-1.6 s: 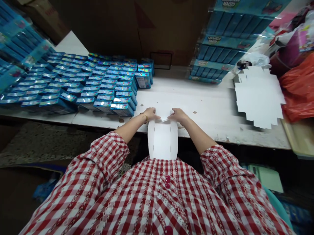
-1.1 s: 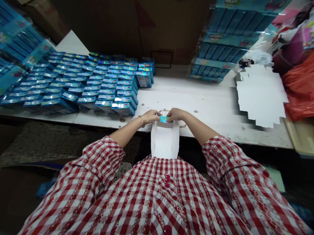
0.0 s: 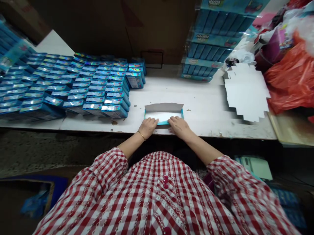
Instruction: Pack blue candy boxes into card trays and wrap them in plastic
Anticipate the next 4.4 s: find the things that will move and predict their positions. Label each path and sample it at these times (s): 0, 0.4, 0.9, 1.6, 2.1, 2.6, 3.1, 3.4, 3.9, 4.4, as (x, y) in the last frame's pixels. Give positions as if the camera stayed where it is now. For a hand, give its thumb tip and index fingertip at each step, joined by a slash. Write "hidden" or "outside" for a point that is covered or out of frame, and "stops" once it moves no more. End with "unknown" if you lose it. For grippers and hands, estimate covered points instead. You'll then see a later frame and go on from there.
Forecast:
bunch of four blue candy boxes: (136, 73) (136, 73) (136, 73) (136, 73) (136, 73) (136, 73) (136, 74) (143, 69) (145, 72) (145, 76)
left hand: (156, 124)/(158, 122) (160, 123)/(156, 121) (156, 117)/(155, 113) (154, 117)/(154, 113) (154, 116)/(155, 111) (151, 106)/(146, 99) (140, 99)/(137, 92) (136, 78)/(132, 74) unknown
right hand: (170, 127)/(170, 121) (169, 122)/(169, 116) (173, 112)/(172, 110) (176, 108)/(176, 104) (166, 98)/(164, 99) (151, 93)/(157, 82) (139, 81)/(128, 65) (148, 82)/(138, 68) (148, 61)/(147, 61) (150, 57)/(144, 60)

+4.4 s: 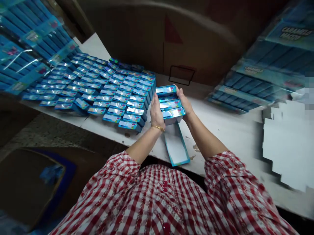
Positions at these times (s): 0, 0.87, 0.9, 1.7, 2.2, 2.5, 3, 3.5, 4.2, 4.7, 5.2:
blue and white card tray: (176, 144) (176, 144) (176, 144) (176, 144) (176, 144) (173, 148) (168, 149) (165, 149) (163, 149) (165, 148) (168, 147)
bunch of four blue candy boxes: (170, 103) (170, 133) (170, 133) (166, 134) (163, 138) (168, 135) (164, 137) stops
pair of blue candy boxes: (130, 123) (130, 123) (130, 123) (130, 123) (130, 123) (130, 123) (130, 123) (128, 126) (175, 163) (166, 156) (168, 150)
left hand: (155, 99)/(156, 92) (159, 127)/(157, 120) (157, 128)/(155, 120) (157, 121)/(154, 113) (154, 127)/(151, 118) (170, 152)/(160, 128) (162, 147)/(158, 131) (125, 140)/(123, 132) (160, 154)/(159, 147) stops
right hand: (182, 86)/(172, 83) (179, 121)/(173, 114) (177, 122)/(172, 114) (171, 126)/(168, 122) (159, 132)/(159, 118) (183, 128)/(173, 124) (155, 135)/(157, 118) (123, 134)/(122, 120) (174, 178)/(181, 157) (164, 168)/(161, 152) (163, 163)/(160, 147)

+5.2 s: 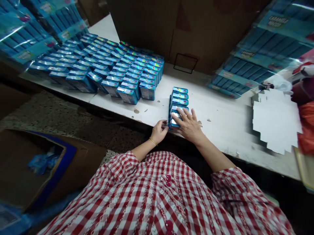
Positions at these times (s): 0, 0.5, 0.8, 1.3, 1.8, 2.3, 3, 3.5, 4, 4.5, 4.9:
blue and white card tray: (176, 120) (177, 118) (188, 121) (191, 123) (188, 124) stops
bunch of four blue candy boxes: (180, 99) (183, 100) (202, 108) (205, 110) (198, 107) stops
pair of blue candy boxes: (178, 120) (178, 120) (186, 127) (189, 129) stops
clear plastic sleeve: hidden hidden hidden (308, 166) (269, 136) (209, 106) (202, 107) (197, 111) (196, 111) (198, 94) (226, 62)
left hand: (167, 127)/(168, 122) (169, 99)/(175, 101) (193, 109)/(191, 111) (199, 112)/(196, 114) (242, 125)/(229, 129) (202, 101)/(195, 98) (184, 107)/(187, 106) (188, 111)/(187, 112) (187, 108)/(184, 109) (181, 94)/(181, 94) (204, 56)/(208, 51)
right hand: (174, 129)/(172, 114) (193, 105)/(189, 98) (232, 134)/(231, 130) (310, 175)/(309, 178) (269, 132)/(261, 134) (212, 118)/(206, 117) (191, 110)/(192, 115) (196, 113)/(196, 118) (196, 114)/(199, 118) (212, 102)/(217, 97) (248, 70)/(243, 69)

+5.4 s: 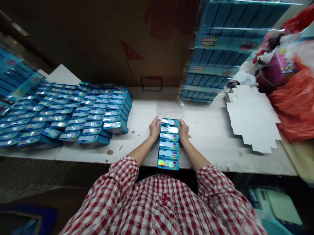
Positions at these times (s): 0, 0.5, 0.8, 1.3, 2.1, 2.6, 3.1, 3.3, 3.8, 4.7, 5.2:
blue and white card tray: (169, 148) (162, 160) (162, 160) (162, 160) (162, 160) (162, 160) (163, 163) (163, 152) (160, 156) (160, 145) (160, 144)
bunch of four blue candy boxes: (169, 134) (160, 146) (160, 146) (160, 146) (160, 146) (160, 146) (162, 149) (162, 140) (160, 147) (160, 132) (160, 130)
pair of blue candy boxes: (168, 159) (162, 177) (162, 177) (162, 177) (162, 177) (162, 177) (163, 181) (163, 164) (159, 167) (160, 151) (159, 150)
clear plastic sleeve: (169, 112) (163, 120) (162, 117) (159, 118) (161, 122) (162, 129) (164, 149) (164, 140) (162, 141) (161, 137) (161, 135)
right hand: (178, 120)/(176, 121) (173, 135)/(175, 130) (172, 132)/(171, 130) (172, 134)/(171, 136) (171, 138)/(172, 141) (172, 150)/(174, 154) (176, 173)/(177, 178) (177, 161)/(178, 163) (173, 166)/(172, 165) (157, 176)/(154, 176) (163, 111)/(165, 108)

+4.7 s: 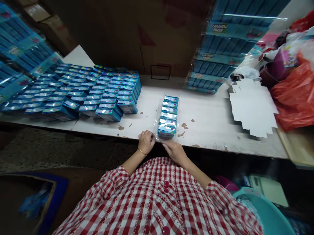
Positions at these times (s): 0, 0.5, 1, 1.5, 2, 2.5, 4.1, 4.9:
blue and white card tray: (168, 122) (168, 121) (177, 112) (205, 95) stops
bunch of four blue candy boxes: (169, 108) (169, 108) (184, 105) (212, 90) stops
pair of blue candy boxes: (167, 127) (166, 127) (163, 106) (194, 89) stops
clear plastic sleeve: (168, 117) (168, 116) (177, 106) (206, 89) stops
white card tray blank: hidden hidden hidden hidden (251, 103) (195, 121) (160, 121) (161, 122)
left hand: (153, 137)/(153, 138) (157, 132)/(158, 132) (161, 97)/(159, 97) (192, 78)/(190, 75) (188, 109)/(185, 108) (169, 144)/(167, 129) (148, 123)/(145, 117) (156, 138)/(153, 138)
right hand: (165, 145)/(161, 146) (171, 94)/(173, 92) (201, 97)/(202, 100) (232, 85)/(231, 86) (234, 122)/(240, 115) (194, 143)/(192, 132) (197, 143)/(201, 131) (165, 151)/(159, 144)

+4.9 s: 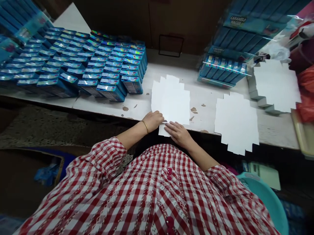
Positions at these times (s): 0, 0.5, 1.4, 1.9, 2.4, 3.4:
white card tray blank: (170, 104) (172, 105) (172, 98) (170, 98) (170, 101) (171, 106)
left hand: (164, 121)/(161, 122) (166, 122)/(164, 122) (172, 118)/(170, 120) (170, 119)/(170, 119) unknown
right hand: (172, 135)/(166, 128) (177, 122)/(175, 124) (179, 121)/(176, 115) (177, 122)/(173, 115) (180, 122)/(177, 112) (162, 129)/(160, 129)

